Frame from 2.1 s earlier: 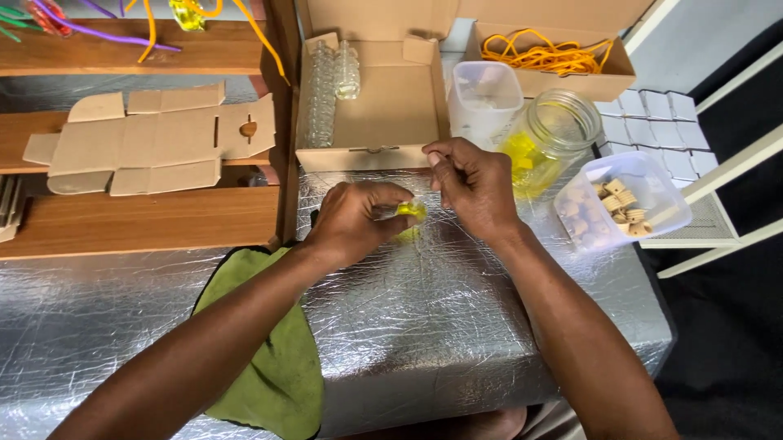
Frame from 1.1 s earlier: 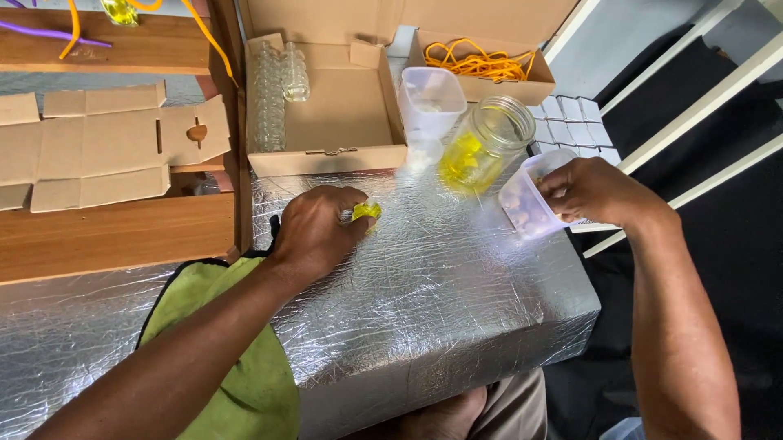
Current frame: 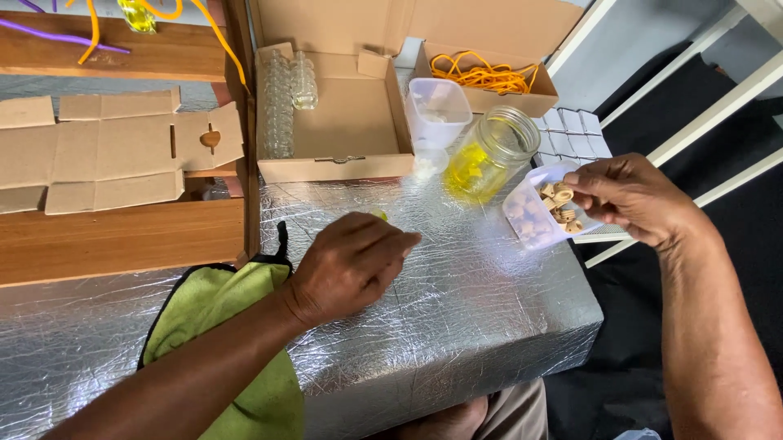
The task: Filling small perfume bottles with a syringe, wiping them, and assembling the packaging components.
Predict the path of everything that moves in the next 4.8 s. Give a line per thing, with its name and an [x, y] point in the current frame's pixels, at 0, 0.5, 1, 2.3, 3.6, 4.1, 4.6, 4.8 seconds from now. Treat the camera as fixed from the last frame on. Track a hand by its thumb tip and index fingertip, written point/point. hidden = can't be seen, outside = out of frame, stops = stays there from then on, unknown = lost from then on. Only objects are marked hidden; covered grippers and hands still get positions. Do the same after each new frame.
small wooden bottle cap: [564, 191] [454, 258] [423, 267] [416, 263] [407, 248] stops
orange cord: hidden hidden hidden [531, 235] [522, 290] [505, 316] stops
left hand: [400, 246]/[418, 240] [430, 290]/[446, 251] [428, 281]/[435, 253] [417, 275]/[426, 260] [406, 244]/[418, 241] [406, 253]/[412, 245] [410, 260]/[412, 251] [409, 257]/[411, 252]
right hand: [567, 182]/[569, 195] [462, 239]/[463, 260] [480, 209]/[452, 199] [500, 193]/[495, 191] [445, 250]/[438, 246] [429, 259]/[422, 262] stops

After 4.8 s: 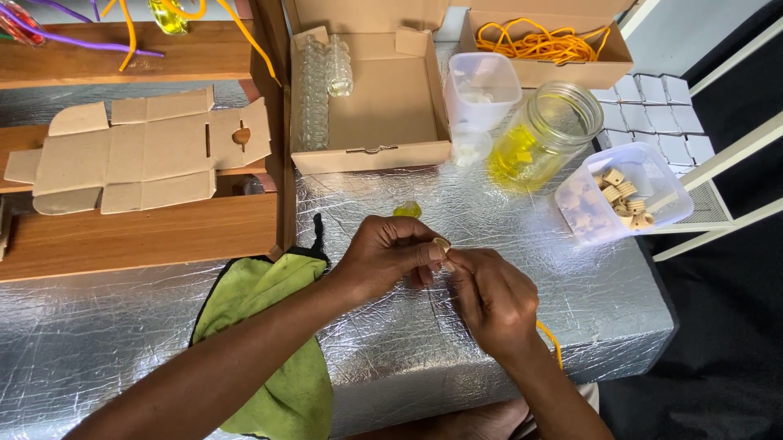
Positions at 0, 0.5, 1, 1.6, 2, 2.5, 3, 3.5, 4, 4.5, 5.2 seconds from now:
small wooden bottle cap: [442, 246] [445, 248] [448, 259] [439, 247] [441, 250] [444, 255] [451, 250] [456, 246] [538, 193] [545, 138] [455, 163]
orange cord: [544, 329] [487, 283] [484, 306] [479, 280] [546, 341] [545, 342] [546, 345] [471, 254] [549, 219] [532, 152] [446, 173]
left hand: [442, 253]/[445, 247] [440, 250]/[445, 250] [444, 263]/[458, 243] [436, 248]/[442, 240] [439, 255]/[440, 253] [447, 271]/[448, 252] [437, 248]/[444, 242] [435, 257]/[436, 256] [425, 285]/[437, 282] [419, 297]/[420, 302] [433, 239]/[419, 186]
right hand: [458, 255]/[448, 259] [446, 264]/[445, 246] [457, 267]/[458, 238] [455, 257]/[448, 246] [462, 258]/[452, 255] [449, 260]/[446, 243] [455, 257]/[457, 240] [449, 260]/[456, 234] [534, 202]/[535, 184] [544, 149]/[541, 129] [453, 175]/[448, 153]

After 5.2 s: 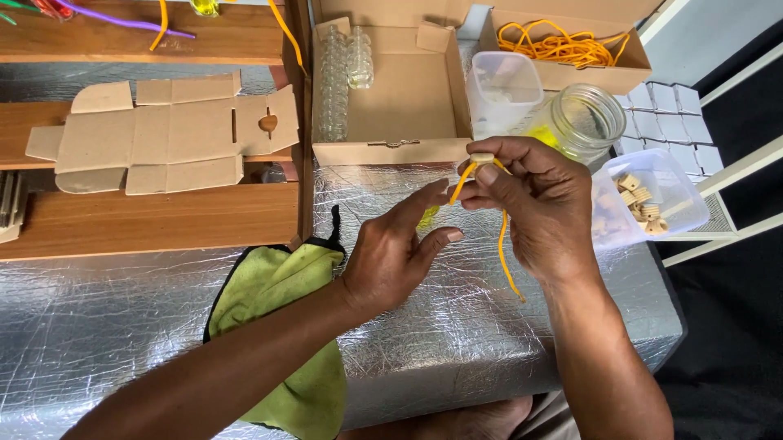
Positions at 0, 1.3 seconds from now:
left hand: [454, 233]/[442, 181] [467, 263]/[463, 268]

